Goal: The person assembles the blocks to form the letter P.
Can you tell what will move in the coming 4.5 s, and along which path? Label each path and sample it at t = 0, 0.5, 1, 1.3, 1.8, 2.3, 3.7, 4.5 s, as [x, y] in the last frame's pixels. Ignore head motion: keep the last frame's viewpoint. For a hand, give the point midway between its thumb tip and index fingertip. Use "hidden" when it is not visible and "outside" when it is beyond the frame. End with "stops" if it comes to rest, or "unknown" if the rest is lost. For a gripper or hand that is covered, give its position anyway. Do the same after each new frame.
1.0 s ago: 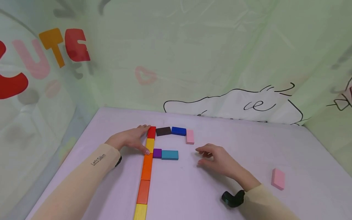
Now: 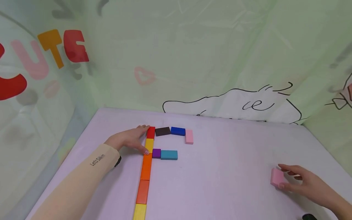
pink rectangular block: [277, 178] [277, 178] [276, 178] [276, 178] [249, 171] [206, 159] [186, 150] [185, 149]
right hand: [285, 173] [288, 180] [286, 178] [284, 177] [258, 169] [215, 159] [197, 155] [195, 153]

